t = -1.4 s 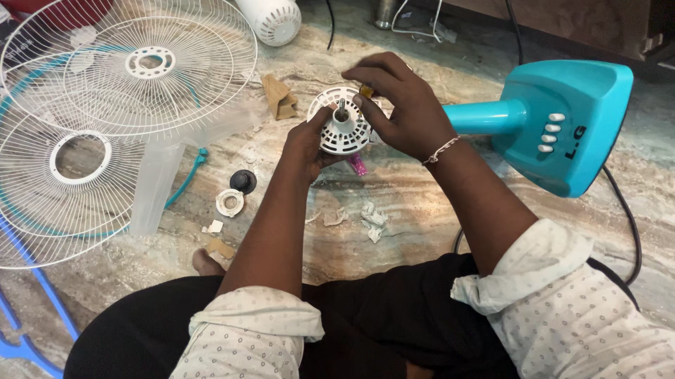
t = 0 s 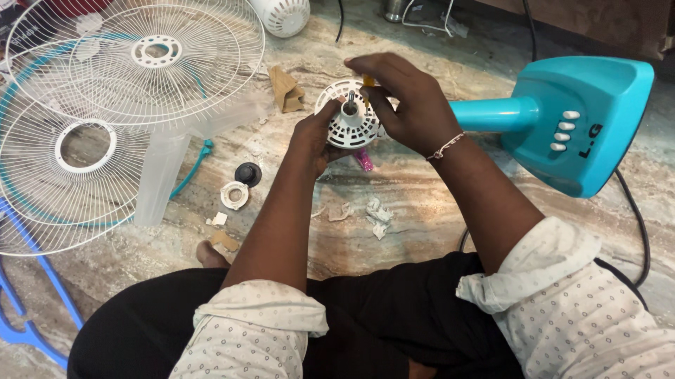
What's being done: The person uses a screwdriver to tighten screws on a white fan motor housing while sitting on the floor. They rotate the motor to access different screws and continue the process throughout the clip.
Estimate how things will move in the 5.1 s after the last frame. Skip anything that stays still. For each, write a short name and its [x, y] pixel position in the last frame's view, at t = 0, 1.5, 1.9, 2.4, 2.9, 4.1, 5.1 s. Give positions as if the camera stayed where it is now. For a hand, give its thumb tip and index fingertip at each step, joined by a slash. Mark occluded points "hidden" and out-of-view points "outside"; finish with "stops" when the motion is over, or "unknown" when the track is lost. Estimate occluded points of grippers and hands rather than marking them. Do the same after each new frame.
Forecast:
yellow-handled screwdriver: [368, 83] [370, 85] [372, 80] [383, 77] [384, 79] [382, 89] [381, 90]
left hand: [339, 99]/[347, 113] [338, 97]/[348, 111] [339, 99]/[348, 111] [338, 98]/[348, 111] [338, 98]/[347, 111] [344, 99]/[347, 115] [306, 175]/[296, 165]
right hand: [367, 93]/[350, 64] [359, 98]/[351, 71] [372, 96]/[359, 60] [382, 86]/[374, 53] [379, 86]/[378, 61] [351, 131]/[355, 102] [351, 126]/[359, 101]

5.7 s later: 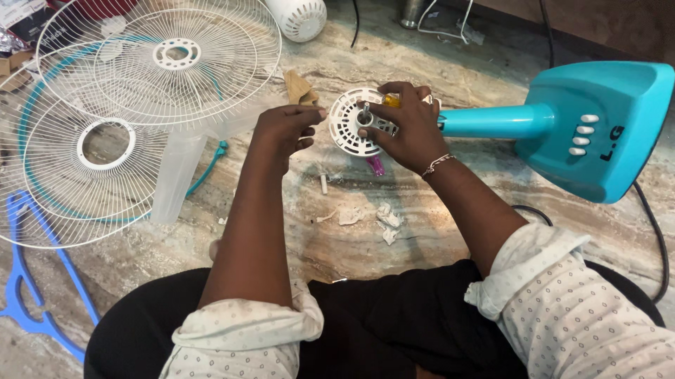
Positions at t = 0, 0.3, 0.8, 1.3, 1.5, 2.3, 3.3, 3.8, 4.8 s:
teal table fan body with white motor housing: [513, 121] [514, 122] [514, 121] [516, 133] [515, 141] [529, 134] [523, 124] stops
yellow-handled screwdriver: [391, 101] [391, 103] [391, 102] [385, 100] [387, 96] [396, 91] stops
small metal screw: [325, 113] [341, 118] [341, 123] [343, 120] [344, 120] [347, 116] [346, 130] stops
left hand: [322, 115]/[320, 114] [338, 118]/[337, 117] [338, 123]/[335, 117] [339, 123]/[335, 123] [340, 122]/[336, 122] [346, 115]/[348, 114] [346, 127]/[343, 128] [348, 140]/[345, 139] [346, 138]/[345, 134]
right hand: [360, 138]/[369, 115] [360, 142]/[367, 118] [360, 141]/[365, 118] [356, 177]/[362, 90] [359, 166]/[361, 92] [369, 143]/[368, 93] [368, 171]/[375, 91] [373, 177]/[368, 97] [368, 173]/[372, 93]

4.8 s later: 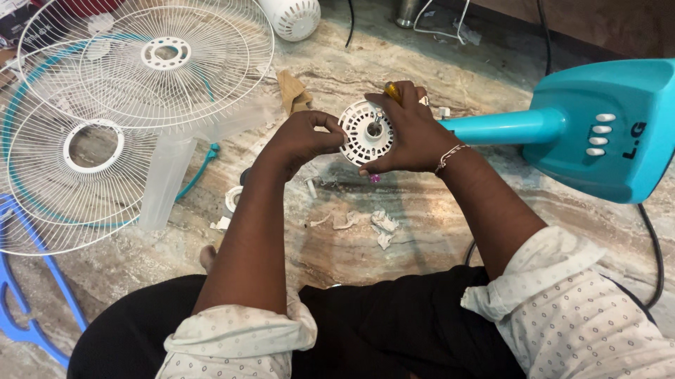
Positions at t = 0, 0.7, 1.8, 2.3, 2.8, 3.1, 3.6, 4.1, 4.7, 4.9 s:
yellow-handled screwdriver: [391, 91] [391, 93] [389, 90] [392, 88] [418, 68] [392, 83] [390, 86] [397, 61] [379, 80] [379, 79]
small metal screw: [345, 138] [355, 130] hidden hidden [358, 119] [356, 121] hidden hidden [352, 122] [351, 123]
left hand: [344, 142]/[343, 138] [351, 133]/[347, 132] [352, 130]/[344, 125] [353, 128]/[347, 125] [356, 120]/[352, 119] [354, 122]/[349, 122] [351, 121]/[344, 124] [354, 122]/[347, 127] [349, 120]/[344, 126] [348, 124]/[343, 123]
right hand: [366, 178]/[370, 97] [365, 178]/[371, 97] [367, 178]/[369, 98] [366, 173]/[367, 92] [414, 81]/[406, 41] [393, 98]/[384, 51] [388, 99]/[377, 60] [392, 59]/[416, 28] [370, 80]/[389, 51] [369, 79]/[388, 49]

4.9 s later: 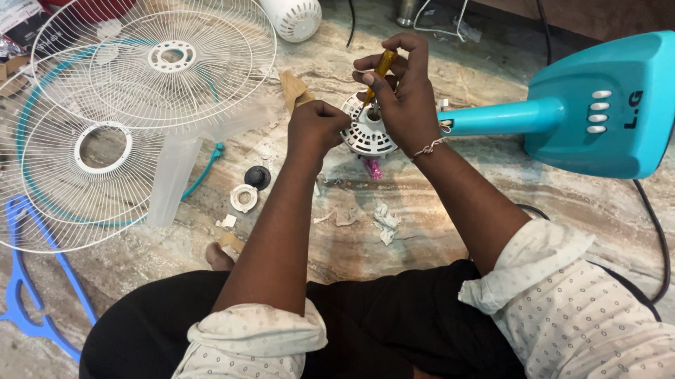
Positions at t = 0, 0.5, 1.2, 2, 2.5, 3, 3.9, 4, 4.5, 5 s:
yellow-handled screwdriver: [379, 75] [360, 80] [362, 74] [356, 78] [360, 80] [356, 79] [357, 83] [359, 83] [362, 78] [363, 79]
left hand: [349, 121]/[344, 120] [348, 120]/[345, 119] [346, 117]/[342, 118] [345, 124]/[336, 97] [348, 123]/[345, 102] stops
right hand: [368, 74]/[387, 45] [349, 86]/[359, 51] [349, 81]/[346, 44] [351, 84]/[343, 40] [346, 90]/[343, 48] [349, 82]/[338, 38] [356, 78]/[344, 43] [348, 86]/[341, 56] [355, 76]/[346, 33] [355, 81]/[345, 42]

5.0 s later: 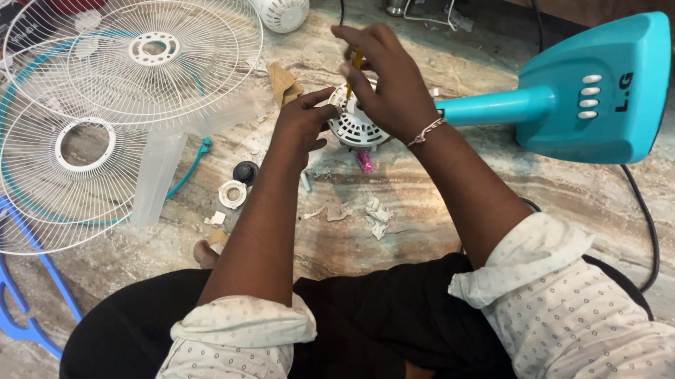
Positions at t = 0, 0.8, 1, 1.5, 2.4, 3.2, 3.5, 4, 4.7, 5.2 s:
yellow-handled screwdriver: [354, 69] [355, 69] [350, 73] [349, 73] [347, 72] [399, 107] [401, 111] [400, 106] [394, 105] [397, 101]
left hand: [338, 110]/[335, 93] [335, 114]/[331, 96] [336, 111]/[335, 92] [336, 111]/[334, 93] [337, 110]/[335, 92] [337, 125]/[345, 115] [338, 120]/[346, 116] [340, 107]/[348, 116] [311, 102]/[311, 117] [303, 173]/[299, 167]
right hand: [346, 72]/[334, 30] [359, 67]/[340, 12] [347, 75]/[328, 41] [347, 72]/[332, 44] [348, 70]/[328, 43] [379, 118]/[378, 101] [380, 123]/[373, 104] [380, 112]/[367, 90] [370, 115]/[366, 88] [372, 109]/[372, 84]

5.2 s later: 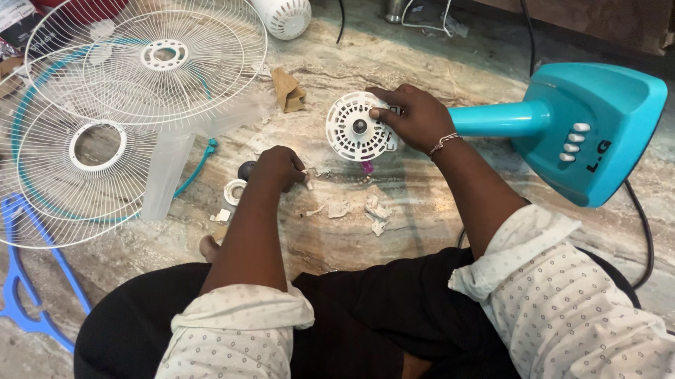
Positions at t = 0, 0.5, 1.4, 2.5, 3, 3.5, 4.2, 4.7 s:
teal table fan body with white motor housing: [509, 119] [517, 121] [522, 116] [520, 117] [526, 119] [530, 92] [572, 87] [571, 89]
yellow-handled screwdriver: [395, 108] [404, 98] [406, 89] [405, 88] hidden hidden hidden hidden
black round cap: [247, 171] [247, 171] [247, 171] [250, 174] [263, 165] [279, 154] [292, 161] [301, 172]
white plastic ring nut: [235, 192] [235, 192] [235, 192] [240, 195] [250, 192] [269, 186] [269, 186] hidden
left hand: [304, 179]/[299, 173] [303, 149]/[304, 146] [315, 189]/[286, 194] [237, 166]/[230, 163] [322, 125]/[309, 120] [355, 90]/[362, 96] [294, 135]/[288, 131] [307, 166]/[293, 152]
right hand: [371, 117]/[371, 93] [385, 99]/[378, 83] [391, 89]/[384, 73] [390, 88]/[384, 72] [392, 89]/[386, 74] [390, 128]/[400, 51] [422, 70]/outside [414, 79]/[445, 12]

